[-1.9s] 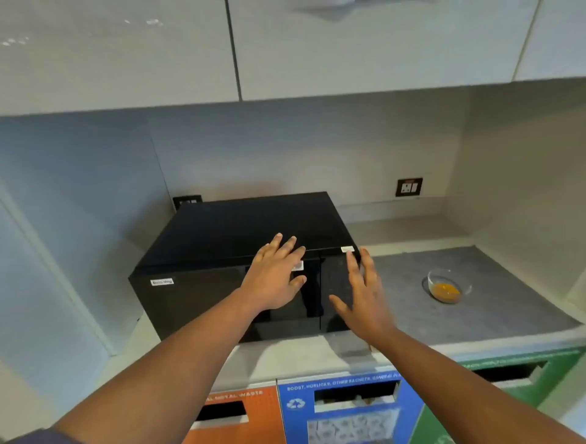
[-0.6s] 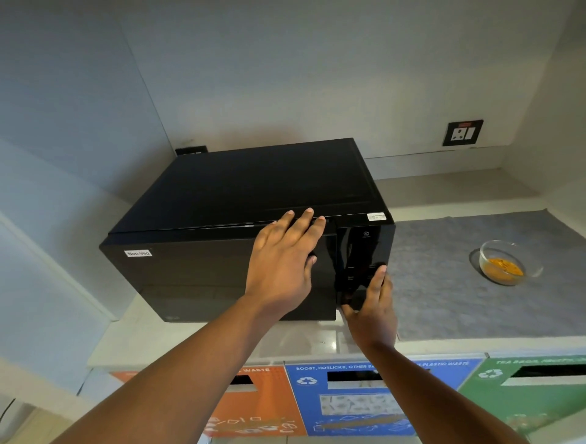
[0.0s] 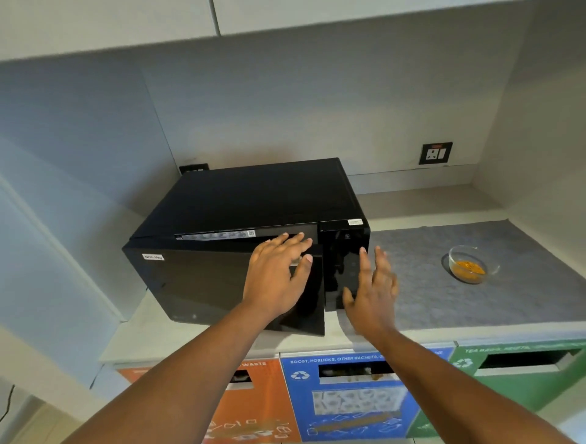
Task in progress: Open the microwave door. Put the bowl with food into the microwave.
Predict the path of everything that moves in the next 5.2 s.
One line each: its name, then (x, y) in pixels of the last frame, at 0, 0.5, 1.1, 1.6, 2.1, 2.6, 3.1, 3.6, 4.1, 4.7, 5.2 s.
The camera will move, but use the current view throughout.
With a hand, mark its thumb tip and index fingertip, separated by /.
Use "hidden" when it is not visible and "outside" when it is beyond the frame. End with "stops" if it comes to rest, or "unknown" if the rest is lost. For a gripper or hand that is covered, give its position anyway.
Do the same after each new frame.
black microwave door: (229, 287) (227, 310) (198, 356) (139, 374) (111, 380) (112, 379) (128, 314) stops
glass bowl with orange food: (471, 265) (471, 265) (471, 265) (471, 265) (471, 265) (471, 265) (471, 265) (471, 265) (474, 264) (466, 271) (403, 319)
left hand: (308, 254)/(309, 239) (273, 268)/(279, 278) (184, 297)/(149, 261) (138, 325)/(119, 270) (98, 325)/(105, 271) (127, 311)/(142, 259) (313, 249)/(309, 206) (455, 236)/(436, 209) (452, 250)/(445, 247) (446, 254)/(450, 254) (382, 297)/(392, 296)
right hand: (345, 292)/(363, 248) (314, 259)/(303, 215) (285, 267)/(290, 217) (283, 266)/(288, 216) (283, 266)/(288, 216) (280, 262)/(287, 216) (382, 254)/(401, 216) (514, 247)/(527, 236) (509, 259)/(497, 255) (491, 263)/(482, 262) (431, 310)/(415, 309)

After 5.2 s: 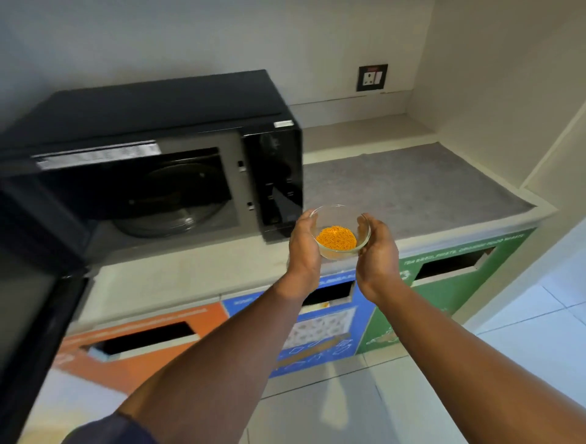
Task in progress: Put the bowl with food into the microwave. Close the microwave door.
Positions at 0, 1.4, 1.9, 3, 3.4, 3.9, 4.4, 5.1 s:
black microwave door: (23, 302) (23, 302) (23, 302) (23, 302) outside (7, 339) (101, 309) (144, 251)
glass bowl with orange food: (339, 233) (162, 196) (158, 187) (154, 187) (154, 187) (154, 187) (154, 187) hidden
left hand: (316, 214)/(327, 212) (137, 194)/(145, 190) (136, 182)/(150, 181) (94, 215)/(102, 214) (3, 227)/outside outside (24, 234)/outside (144, 158)/(152, 148)
right hand: (366, 219)/(351, 220) (174, 182)/(161, 186) (172, 171)/(153, 178) (168, 200)/(170, 180) (209, 180)/(202, 134) (237, 167)/(232, 125) (238, 163)/(233, 126) (221, 141)/(232, 127)

